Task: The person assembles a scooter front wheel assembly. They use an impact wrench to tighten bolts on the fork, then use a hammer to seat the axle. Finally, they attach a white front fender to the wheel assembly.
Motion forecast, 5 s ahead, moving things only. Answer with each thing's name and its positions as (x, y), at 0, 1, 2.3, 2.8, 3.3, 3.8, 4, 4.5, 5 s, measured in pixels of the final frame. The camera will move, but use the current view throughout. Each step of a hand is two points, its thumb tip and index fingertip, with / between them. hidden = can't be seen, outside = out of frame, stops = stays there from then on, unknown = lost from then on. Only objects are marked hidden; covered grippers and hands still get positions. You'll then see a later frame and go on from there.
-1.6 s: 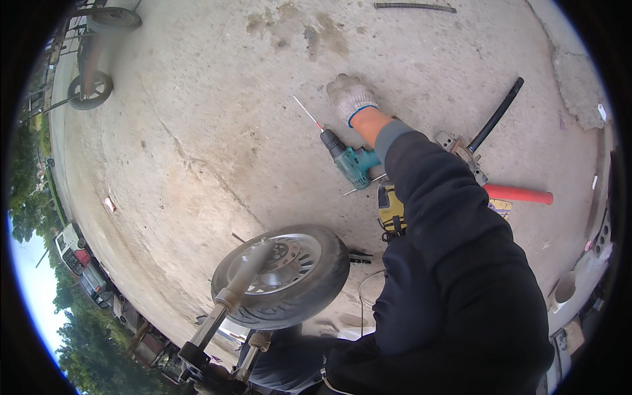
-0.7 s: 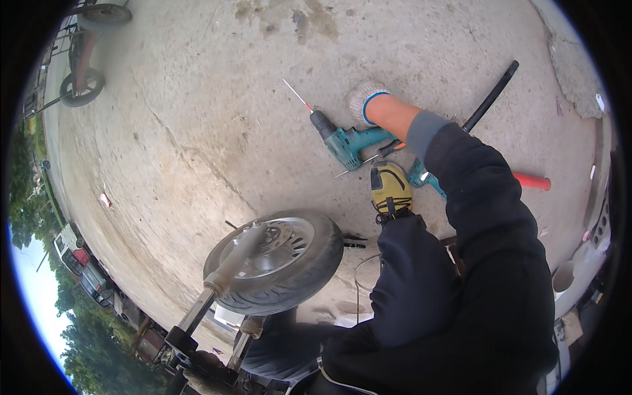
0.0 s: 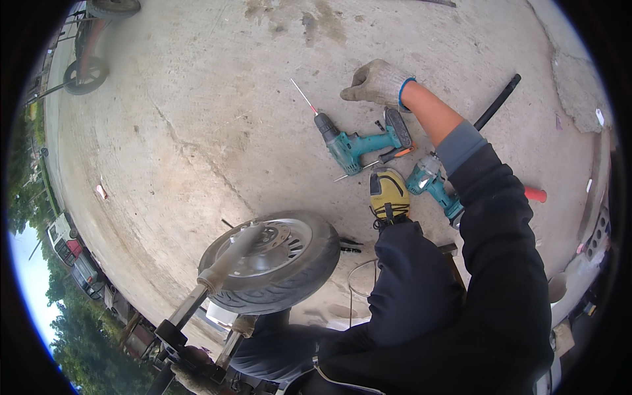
scooter front fork with wheel: (242, 272) (207, 314) (210, 329) (208, 325) (203, 316) (200, 319) (201, 317) (205, 318) (209, 309)
small dark bolt: hidden (420, 151) (187, 319) (186, 315) (189, 315) hidden hidden hidden hidden
left hand: (168, 363)/(175, 343) (179, 325)/(171, 303) (179, 333)/(178, 314) (179, 329)/(178, 310) (183, 324)/(178, 303) (176, 324)/(175, 308) (178, 322)/(176, 306) (176, 319)/(184, 309) (180, 311)/(181, 295)
right hand: (357, 98)/(361, 92) (412, 138)/(398, 133) (189, 327)/(188, 307) (185, 321)/(191, 308) (196, 328)/(195, 307) (184, 334)/(201, 309) (192, 331)/(195, 307) (182, 336)/(187, 311) (183, 328)/(202, 298)

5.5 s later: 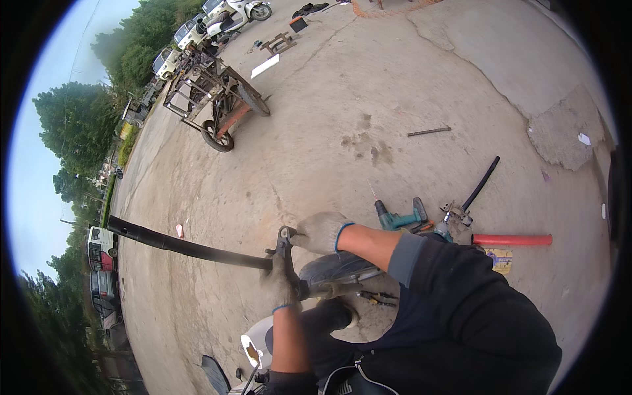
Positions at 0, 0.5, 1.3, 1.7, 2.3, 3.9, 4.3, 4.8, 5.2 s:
small dark bolt: hidden hidden hidden hidden (317, 231) (296, 234) stops
right hand: (296, 238)/(305, 236) (288, 237)/(304, 241) (293, 243)/(302, 241) (295, 239)/(306, 237) (307, 222)/(305, 225) (299, 240)/(306, 235) stops

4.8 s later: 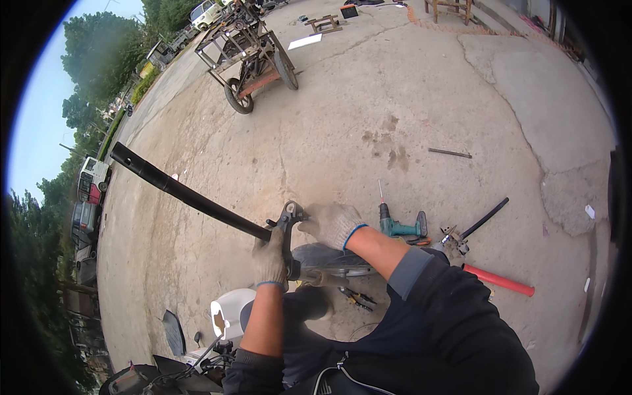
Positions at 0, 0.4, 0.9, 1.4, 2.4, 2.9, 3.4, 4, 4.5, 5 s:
scooter front fork with wheel: (290, 245) (289, 244) (290, 245) (289, 246) (287, 244) (290, 236) (294, 234) (295, 234) stops
small dark bolt: (305, 216) (305, 217) (304, 216) (304, 215) (304, 214) (301, 206) stops
left hand: (278, 227)/(278, 228) (276, 228)/(276, 228) (277, 228)/(277, 228) (278, 229)/(277, 228) (277, 232)/(271, 222) (271, 226)/(273, 217) (279, 224)/(278, 215) (285, 223)/(282, 214) stops
right hand: (306, 221)/(313, 215) (306, 220)/(312, 217) (305, 221)/(312, 216) (307, 224)/(312, 217) (306, 220)/(311, 216) (310, 231)/(311, 230) (309, 251)/(306, 240) (309, 252)/(311, 242) (299, 246)/(311, 243) (302, 242)/(313, 244)

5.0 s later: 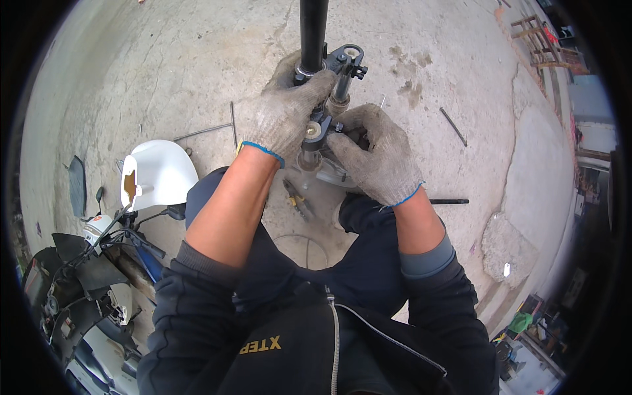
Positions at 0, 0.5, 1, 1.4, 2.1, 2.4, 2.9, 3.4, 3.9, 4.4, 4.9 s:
scooter front fork with wheel: (328, 97) (322, 95) (318, 91) (314, 92) stops
small dark bolt: (360, 75) (357, 73) (353, 71) stops
small dark bolt: (363, 69) (359, 67) (355, 65) stops
small dark bolt: (337, 127) (328, 116) (322, 111) (320, 117) (318, 120) stops
small dark bolt: hidden hidden hidden (345, 119) (328, 129) (325, 131) (324, 129) (324, 130) (318, 125) (326, 129) (321, 132)
left hand: (331, 75)/(316, 60) (322, 73)/(310, 61) (317, 70)/(308, 56) (310, 69)/(301, 58) (306, 72)/(297, 59) (312, 73)/(297, 56) (314, 74)/(303, 59) (310, 71)/(302, 62) (310, 71)/(302, 61) (317, 73)/(305, 56) (315, 74)/(304, 58)
right hand: (341, 122)/(342, 131) (331, 130)/(336, 114) (338, 119)/(335, 114) (354, 117)/(346, 108) (333, 136)/(329, 116) (323, 136)/(323, 110) (326, 138)/(328, 117) (322, 137)/(327, 113) (323, 142)/(323, 125) (324, 133)/(328, 121) (322, 136)/(324, 128)

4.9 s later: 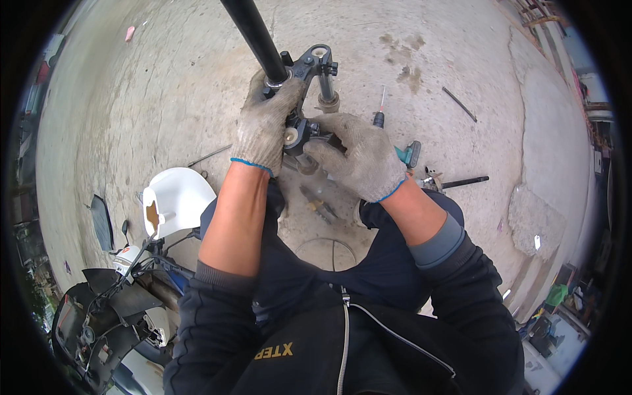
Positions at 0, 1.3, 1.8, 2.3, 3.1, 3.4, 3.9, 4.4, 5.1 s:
scooter front fork with wheel: (301, 99) (297, 96) (254, 111) (281, 127) (296, 128) (280, 127) (262, 131) stops
teal cordless impact wrench: hidden (430, 208) (430, 208) (408, 197) (495, 148) (517, 162) (401, 210) (392, 217) (403, 204)
left hand: (299, 81)/(288, 68) (258, 82)/(264, 82) (255, 72)/(254, 73) (245, 100)/(242, 104) (294, 112)/(273, 99) (276, 102)/(259, 101) (253, 114)/(248, 109) stops
right hand: (318, 139)/(320, 130) (287, 150)/(295, 144) (387, 102)/(376, 85) (404, 204)/(413, 196) (474, 147)/(488, 142) (460, 133)/(468, 115) (375, 222)/(368, 201) (372, 232)/(364, 222) (379, 228)/(370, 203)

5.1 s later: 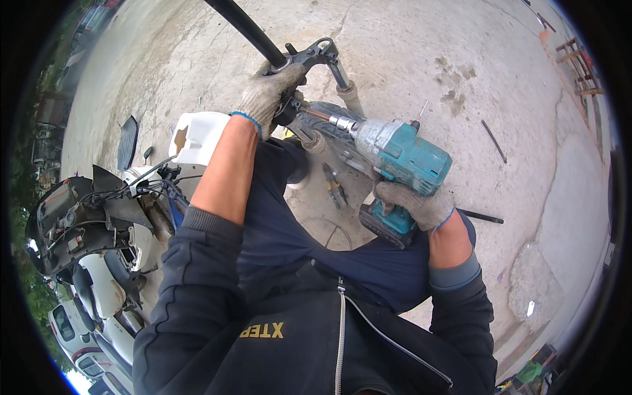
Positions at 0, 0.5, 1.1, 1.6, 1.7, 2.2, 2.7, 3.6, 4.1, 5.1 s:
teal cordless impact wrench: (403, 163) (400, 160) (415, 159) (403, 159) (403, 162) (402, 160) (399, 156) (412, 156) (398, 157) (391, 156)
right hand: (377, 188)/(375, 164) (379, 185)/(374, 159) (392, 181)/(393, 163) (378, 187)/(376, 157) (378, 188)/(375, 163) (380, 195)/(377, 164) (381, 184)/(374, 160) (389, 185)/(386, 157) (379, 182)/(371, 158) (376, 179)/(367, 158)

